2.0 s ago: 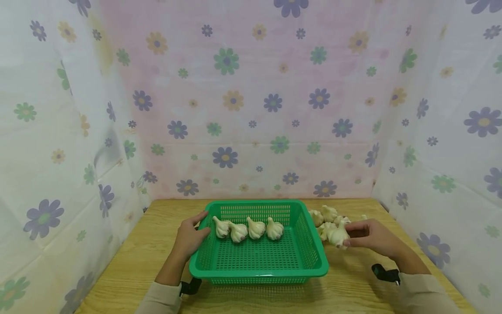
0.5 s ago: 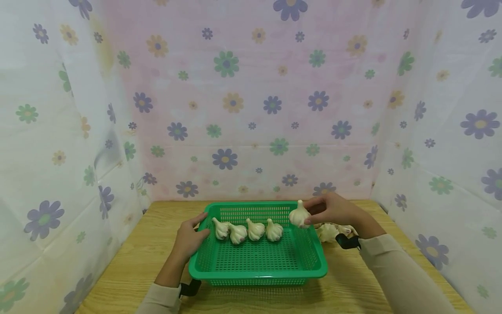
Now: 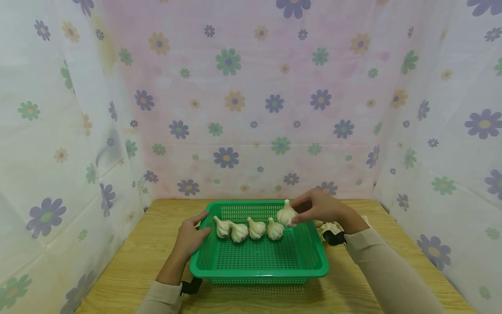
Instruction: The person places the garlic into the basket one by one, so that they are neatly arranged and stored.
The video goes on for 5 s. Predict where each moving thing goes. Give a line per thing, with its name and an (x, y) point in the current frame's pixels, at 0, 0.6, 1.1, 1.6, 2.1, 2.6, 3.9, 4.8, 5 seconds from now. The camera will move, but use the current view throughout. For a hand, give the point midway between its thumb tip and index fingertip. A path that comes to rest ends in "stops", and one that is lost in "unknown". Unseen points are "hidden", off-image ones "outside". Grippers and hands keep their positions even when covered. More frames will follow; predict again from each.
white garlic bulb: (287, 215) (269, 220) (253, 227) (240, 234) (230, 242) (224, 245) stops
right hand: (295, 216) (276, 220) (260, 226) (247, 234) (234, 242) (228, 245) (228, 247) (229, 234) (232, 230)

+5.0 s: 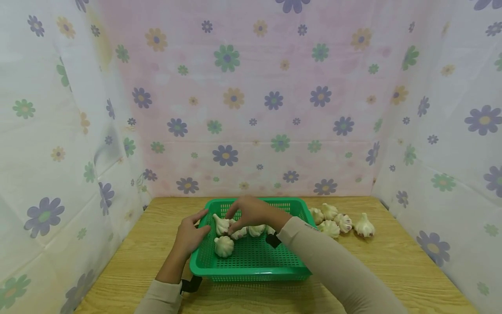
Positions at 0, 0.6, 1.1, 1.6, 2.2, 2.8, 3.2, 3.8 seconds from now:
right hand: (231, 228) (252, 213) (280, 202) (310, 196) (353, 196) (372, 206) (374, 219) (369, 223)

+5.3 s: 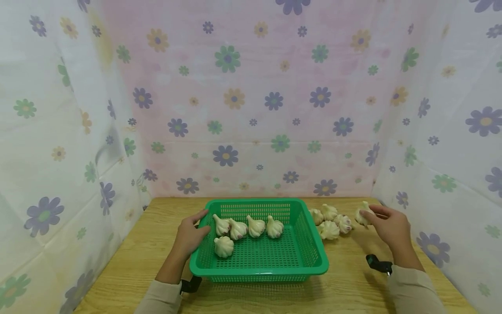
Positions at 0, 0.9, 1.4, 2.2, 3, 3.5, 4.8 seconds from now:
white garlic bulb: (364, 215) (348, 199) (331, 188) (312, 186) (287, 194) (271, 206) (248, 232)
right hand: (371, 209) (356, 192) (340, 181) (317, 181) (291, 190) (274, 200) (249, 227)

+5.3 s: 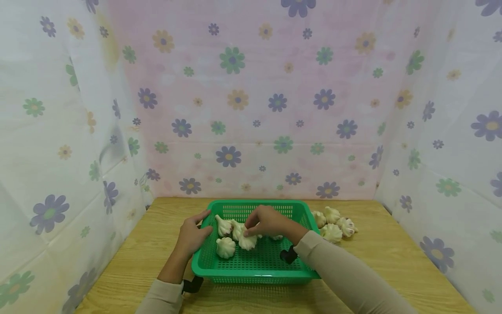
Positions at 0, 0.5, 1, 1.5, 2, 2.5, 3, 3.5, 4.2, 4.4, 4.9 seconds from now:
right hand: (247, 234) (248, 239) (249, 243) (250, 245) (249, 245) (251, 240) (255, 229) (274, 218) (307, 212) (319, 208) (347, 206)

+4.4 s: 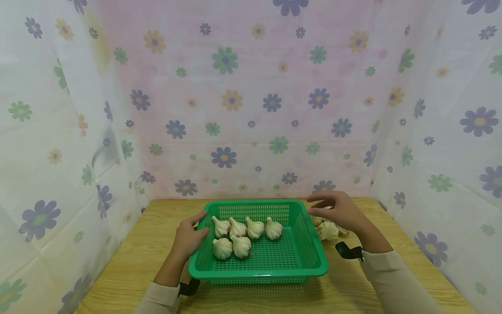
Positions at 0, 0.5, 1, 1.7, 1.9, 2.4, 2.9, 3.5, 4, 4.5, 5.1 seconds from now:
white garlic bulb: (343, 229) (343, 229) (343, 229) (343, 229) (343, 229) (343, 224) (345, 223) (350, 215) (348, 207) (346, 199) (324, 194)
right hand: (315, 207) (343, 204) (350, 209) (347, 222) (347, 223) (345, 225) (347, 223) (351, 213) (352, 207) (348, 198) (327, 194)

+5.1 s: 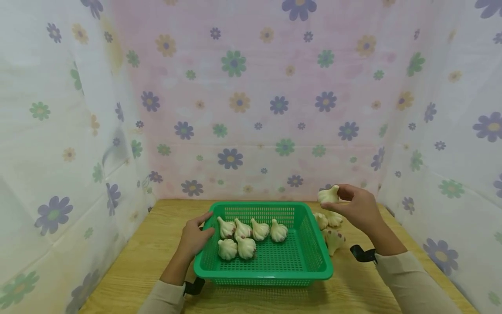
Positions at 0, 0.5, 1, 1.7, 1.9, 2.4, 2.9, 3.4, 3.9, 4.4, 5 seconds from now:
white garlic bulb: (329, 197) (306, 202) (290, 209) (273, 225) (270, 230) (267, 242) stops
right hand: (333, 198) (310, 202) (293, 212) (277, 225) (275, 232) (274, 244) (277, 243) (274, 244) (269, 244) (273, 233) (289, 218)

